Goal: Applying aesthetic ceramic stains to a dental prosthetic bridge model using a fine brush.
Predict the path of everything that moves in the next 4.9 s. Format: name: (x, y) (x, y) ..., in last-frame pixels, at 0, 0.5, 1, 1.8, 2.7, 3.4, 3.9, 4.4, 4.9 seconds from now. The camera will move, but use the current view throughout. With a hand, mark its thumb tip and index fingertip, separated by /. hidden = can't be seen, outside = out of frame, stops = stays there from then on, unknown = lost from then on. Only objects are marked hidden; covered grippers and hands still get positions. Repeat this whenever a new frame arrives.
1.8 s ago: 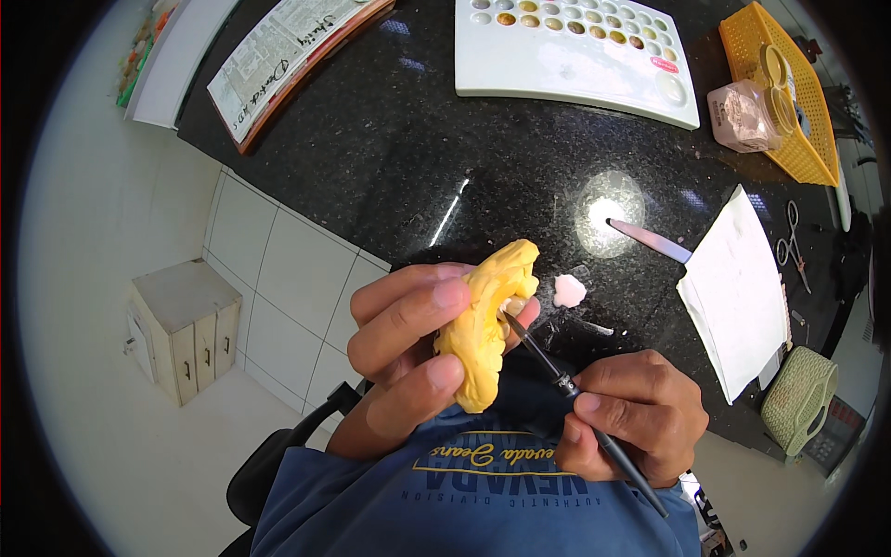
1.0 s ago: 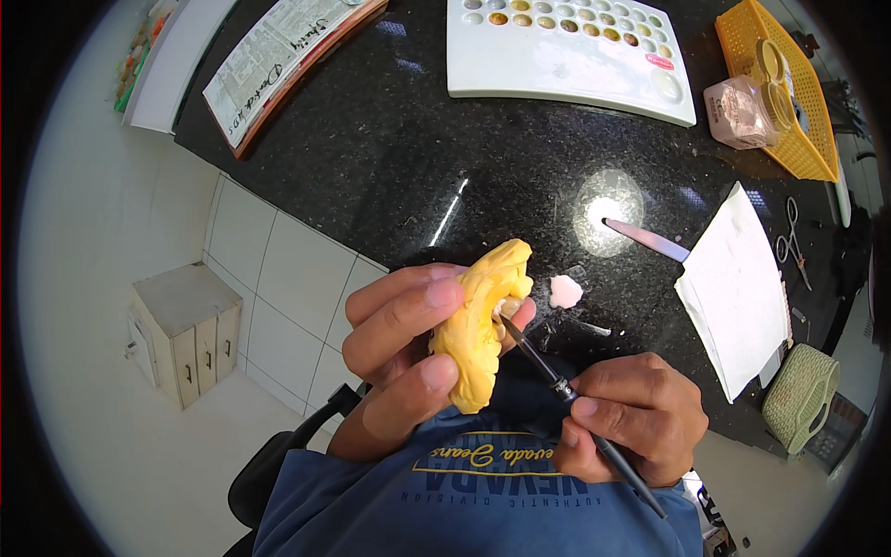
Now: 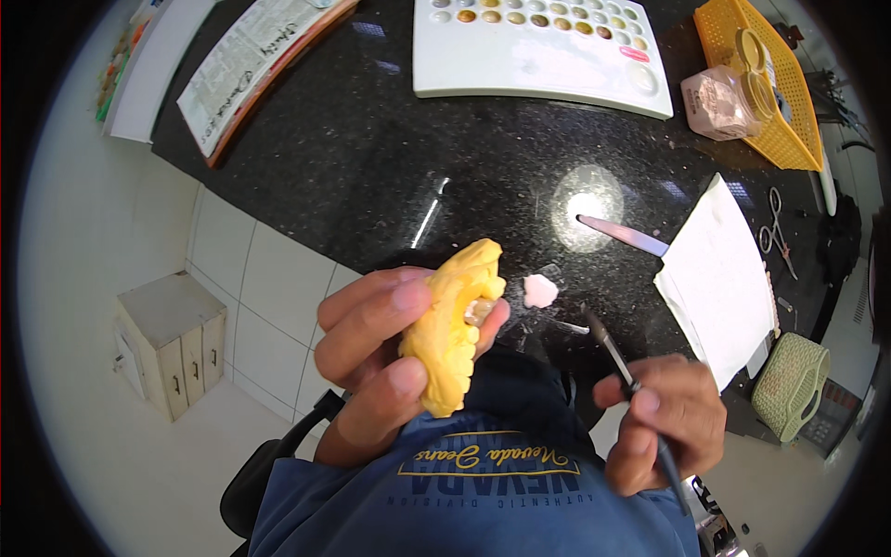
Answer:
yellow dental model with bridge: (448, 323) (447, 324) (447, 321) (455, 317) (454, 317) (452, 319) (447, 319) (499, 344) (587, 384)
black fine-tipped brush: (639, 405) (641, 393) (634, 392) (568, 408) (565, 407) (565, 409) (666, 391) (718, 308) (718, 406)
white paper tissue: (716, 278) (716, 278) (716, 278) (716, 278) (716, 278) (716, 278) (716, 278) (719, 273) (695, 349)
left hand: (510, 311)/(418, 367) (517, 315)/(390, 356) (509, 312)/(398, 354) (516, 307)/(423, 359) (516, 306)/(423, 359) (517, 307)/(416, 365) (502, 307)/(396, 357) (538, 338)/(457, 368) (596, 367)/(605, 419)
right hand: (607, 413)/(624, 394) (607, 376)/(630, 360) (599, 376)/(622, 360) (544, 415)/(561, 396) (544, 414)/(555, 394) (542, 416)/(557, 394) (658, 450)/(674, 395) (666, 298)/(701, 264) (655, 409)/(673, 393)

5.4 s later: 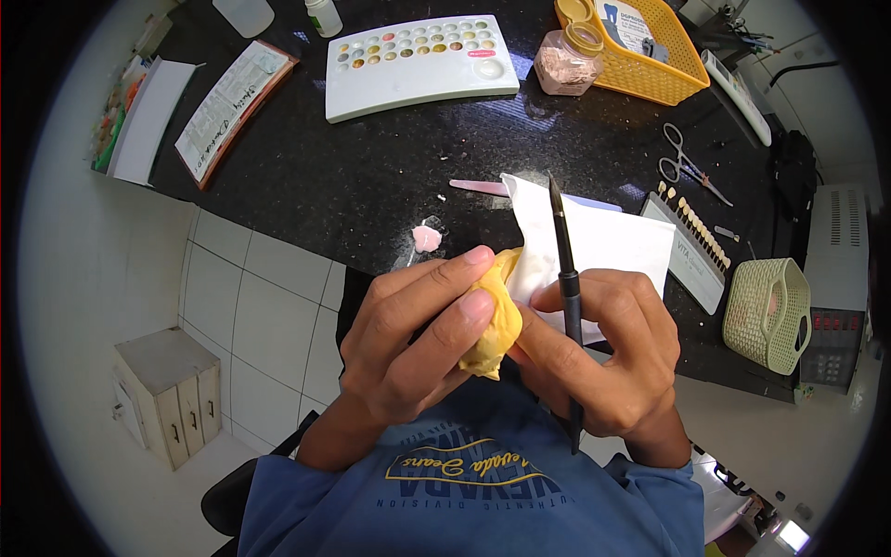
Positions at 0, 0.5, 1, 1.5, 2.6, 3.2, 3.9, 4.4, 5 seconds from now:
yellow dental model with bridge: (493, 315) (479, 282) (353, 254) (359, 252) (359, 254) (368, 269) (362, 277) stops
black fine-tipped brush: (572, 312) (647, 310) (600, 317) (562, 334) (533, 322) (492, 323) (456, 337) stops
white paper tissue: (592, 258) (584, 262) (580, 236) (590, 219) stops
left hand: (519, 321)/(478, 294) (499, 298)/(456, 273) (403, 262)/(302, 244) (412, 267)/(303, 235) (415, 282)/(300, 235) (426, 279)/(327, 260) (418, 275)/(321, 279) (419, 274)/(319, 276) unknown
right hand: (534, 344)/(521, 307) (613, 299)/(622, 282) (555, 318)/(575, 294) (538, 319)/(532, 286) (494, 319)/(517, 296) (469, 346)/(473, 318) (424, 347)/(447, 329) stops

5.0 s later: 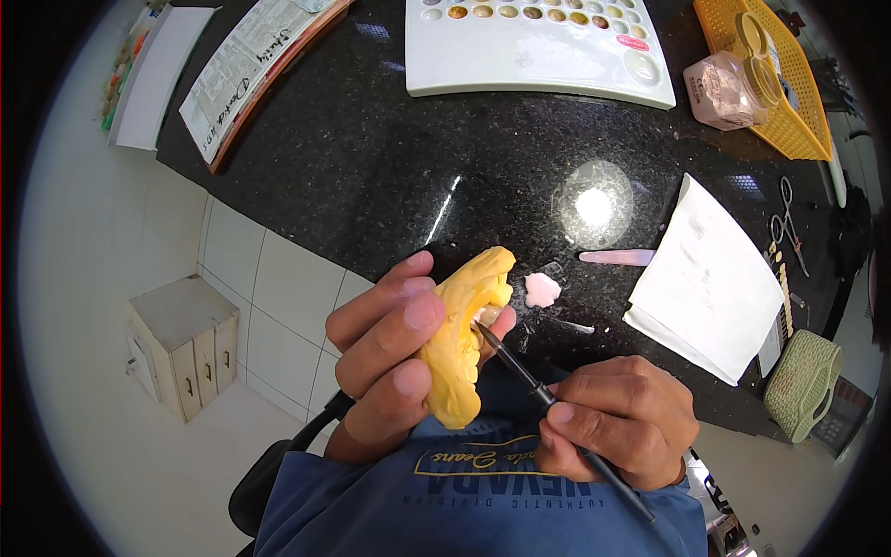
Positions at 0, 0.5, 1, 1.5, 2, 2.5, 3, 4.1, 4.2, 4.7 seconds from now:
yellow dental model with bridge: (457, 332) (458, 332) (444, 325) (492, 349) (599, 402) (626, 384) (627, 372) (439, 286) (438, 289) (418, 276)
black fine-tipped brush: (565, 418) (568, 415) (754, 413) (729, 362) (674, 409) (674, 395) (778, 409) hidden hidden hidden
white paper tissue: (706, 281) (706, 281) (706, 281) (727, 280) (697, 346) (710, 341) (744, 339) (730, 353) stops
right hand: (523, 427)/(555, 410) (527, 416)/(560, 407) (671, 388)/(718, 338) (695, 316)/(716, 295) (629, 410)/(637, 394) (640, 400)/(652, 378) (754, 357)/(780, 348) unknown

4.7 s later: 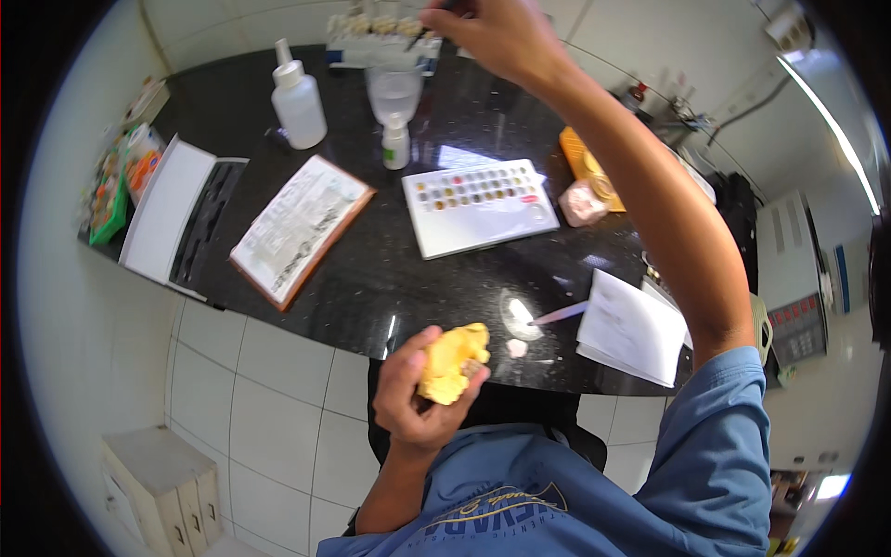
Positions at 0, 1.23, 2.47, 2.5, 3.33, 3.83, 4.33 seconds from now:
yellow dental model with bridge: (451, 362) (587, 346) (453, 378) (458, 381) (468, 372) stops
black fine-tipped brush: (443, 14) (670, 371) (631, 365) (621, 370) (604, 380) (591, 387) (591, 388)
white paper tissue: (631, 327) (632, 339) (635, 307) stops
left hand: (479, 369)/(415, 352) (605, 378)/(552, 295) (482, 383)/(386, 364) (490, 387)/(397, 371) (494, 378)/(456, 371) (495, 381)/(442, 372) (494, 383)/(444, 372)
right hand: (432, 19)/(452, 23) (662, 363)/(664, 349) (619, 389)/(621, 362) (600, 390)/(607, 361) (582, 378)/(585, 362) (565, 387)/(577, 370) (563, 389)/(575, 371)

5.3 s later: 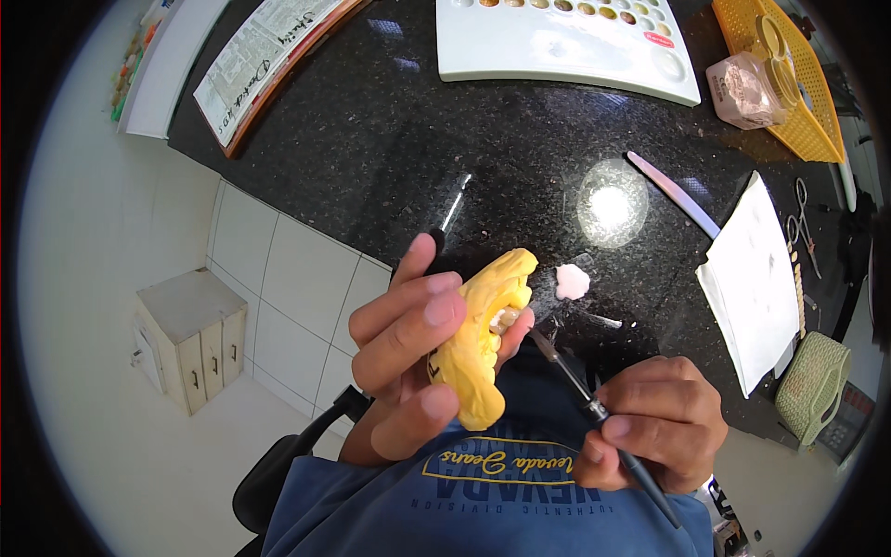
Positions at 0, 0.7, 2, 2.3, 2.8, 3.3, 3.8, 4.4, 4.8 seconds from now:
black fine-tipped brush: (606, 422) (581, 423) stops
left hand: (527, 317)/(445, 387) (523, 314)/(445, 391) (522, 313)/(442, 392) (523, 314)/(445, 396) (525, 315)/(455, 398) (523, 312)/(458, 395) (519, 312)/(458, 402) (520, 315)/(458, 396) (516, 313)/(459, 394)
right hand: (566, 445)/(606, 416) (539, 438)/(572, 415) (538, 437)/(574, 416) (536, 439)/(572, 418) (537, 438)/(573, 415) (542, 433)/(574, 413) (535, 440)/(572, 413) (538, 437)/(574, 419) (543, 432)/(574, 415)

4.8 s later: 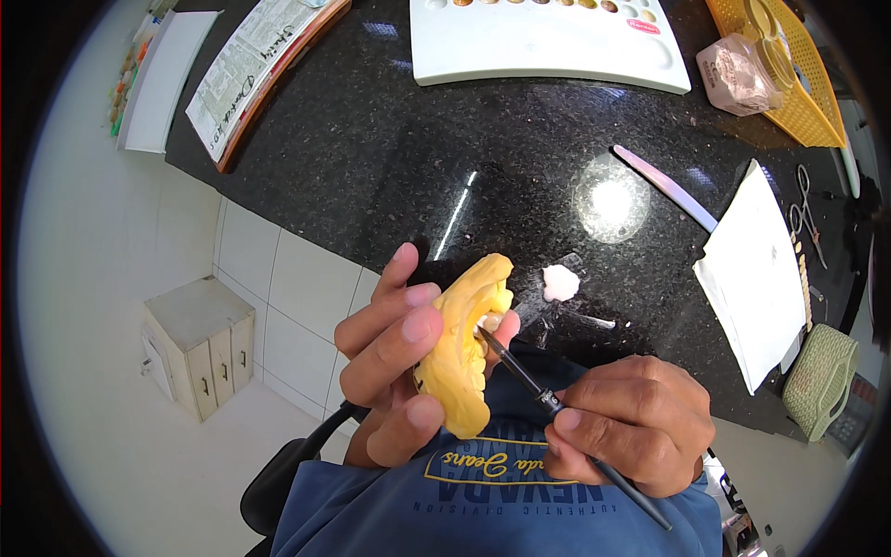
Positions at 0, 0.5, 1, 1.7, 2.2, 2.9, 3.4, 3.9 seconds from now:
black fine-tipped brush: (574, 426) (572, 430) (571, 431) (573, 428) (578, 430) (673, 387) stops
left hand: (507, 315)/(438, 399) (508, 315)/(447, 415) (507, 311)/(439, 413) (511, 317)/(421, 404) (511, 313)/(446, 413) (520, 347)/(381, 381) (515, 354)/(375, 392) (519, 354)/(396, 393)
right hand: (532, 435)/(564, 418) (520, 440)/(566, 425) (523, 441)/(564, 427) (524, 435)/(570, 423) (537, 435)/(580, 423) (625, 365)/(657, 345) stops

